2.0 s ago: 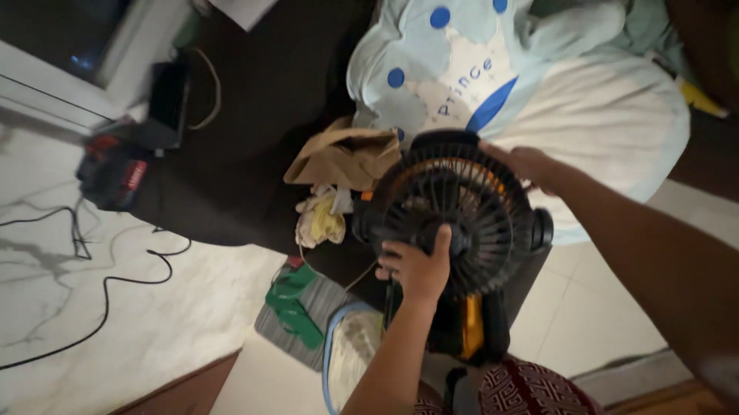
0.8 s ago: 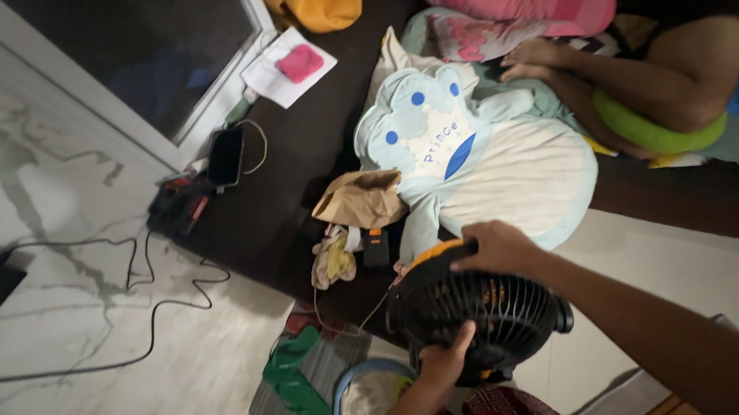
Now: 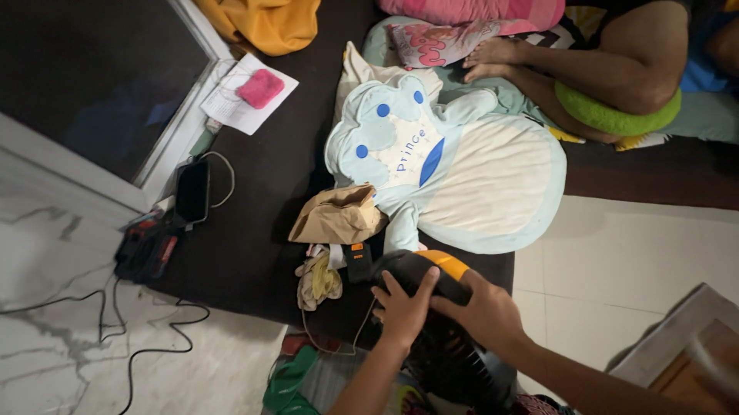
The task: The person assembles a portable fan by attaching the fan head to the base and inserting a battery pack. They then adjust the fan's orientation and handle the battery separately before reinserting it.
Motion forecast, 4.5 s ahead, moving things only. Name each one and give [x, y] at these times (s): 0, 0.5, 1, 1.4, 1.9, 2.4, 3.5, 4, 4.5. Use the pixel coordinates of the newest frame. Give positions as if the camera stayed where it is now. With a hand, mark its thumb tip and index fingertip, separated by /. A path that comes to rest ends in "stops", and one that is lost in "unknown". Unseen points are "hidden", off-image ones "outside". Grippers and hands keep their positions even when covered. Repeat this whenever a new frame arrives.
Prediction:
black and orange portable fan: [445, 329] [474, 325] [459, 337] [442, 349] [449, 339] [449, 347] [450, 340] [449, 341] [448, 333]
left hand: [436, 272]/[385, 271] [479, 266]/[469, 265] [478, 260]/[465, 260] [470, 268]/[457, 275] [469, 247]/[460, 259] stops
right hand: [435, 304]/[464, 290] [482, 264]/[485, 278] [480, 265]/[471, 269] [452, 299]/[446, 301] [447, 296]/[438, 297] [450, 302]/[441, 304] [455, 307]/[447, 311] [456, 307]/[448, 312] [455, 297]/[447, 303]

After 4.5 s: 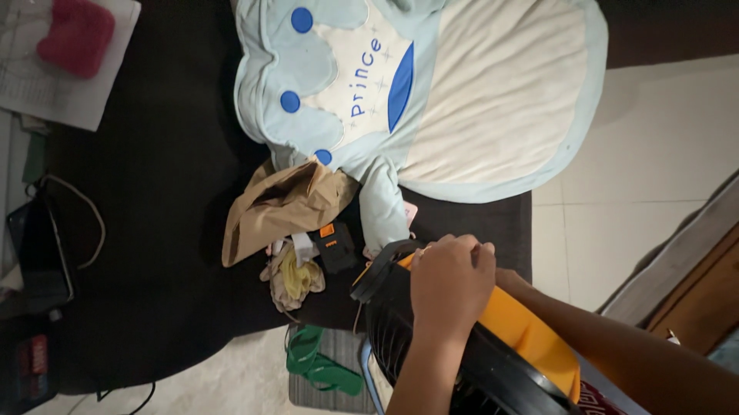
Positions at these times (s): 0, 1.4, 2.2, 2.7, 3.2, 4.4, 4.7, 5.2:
black and orange portable fan: [471, 340] [473, 346] [476, 344] [475, 344] [477, 344] [479, 350] [465, 349] [445, 352]
left hand: [489, 245]/[477, 257] [482, 237]/[472, 247] [479, 239]/[471, 252] [478, 239]/[470, 248] [478, 239]/[471, 246] [515, 335]/[469, 295] [535, 401]/[463, 339] [534, 373]/[521, 353]
right hand: [467, 259]/[458, 266] [466, 247]/[458, 256] [467, 251]/[459, 258] [466, 253]/[457, 259] [466, 257]/[457, 261] [487, 273]/[467, 264] [482, 234]/[474, 235] [469, 245]/[469, 260]

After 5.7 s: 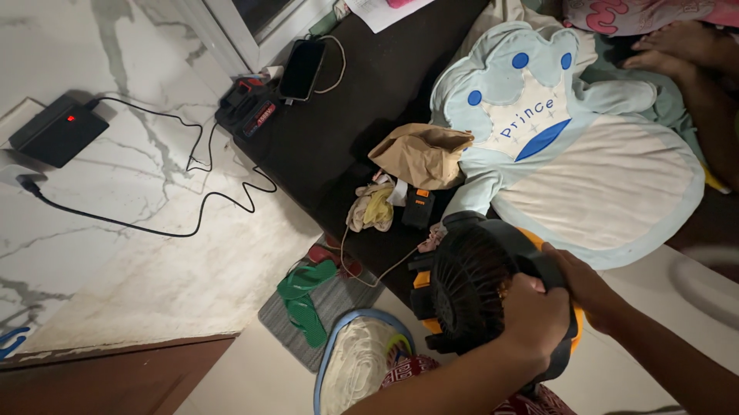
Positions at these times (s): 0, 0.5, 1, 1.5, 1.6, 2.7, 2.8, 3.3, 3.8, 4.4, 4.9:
black and orange portable fan: [494, 294] [468, 300] [412, 324] [361, 334] [355, 336] [344, 308] [347, 304] [358, 291] [365, 279] [349, 283] [349, 283]
left hand: [560, 292]/[548, 287] [499, 285]/[479, 278] [431, 324]/[410, 321] [369, 346]/[348, 353] [361, 351]/[342, 361] [348, 316]/[337, 319] [352, 309]/[341, 312] [369, 296]/[355, 306] [382, 278]/[373, 285] [331, 160]/[319, 157] [269, 114]/[273, 101]
right hand: [550, 246]/[538, 260] [509, 237]/[494, 259] [444, 246]/[438, 264] [373, 271]/[375, 287] [369, 278]/[373, 290] [387, 135]/[368, 158] [390, 120]/[356, 153] [412, 108]/[366, 137] [414, 117]/[372, 141] [379, 98]/[361, 124] [367, 86]/[337, 120]

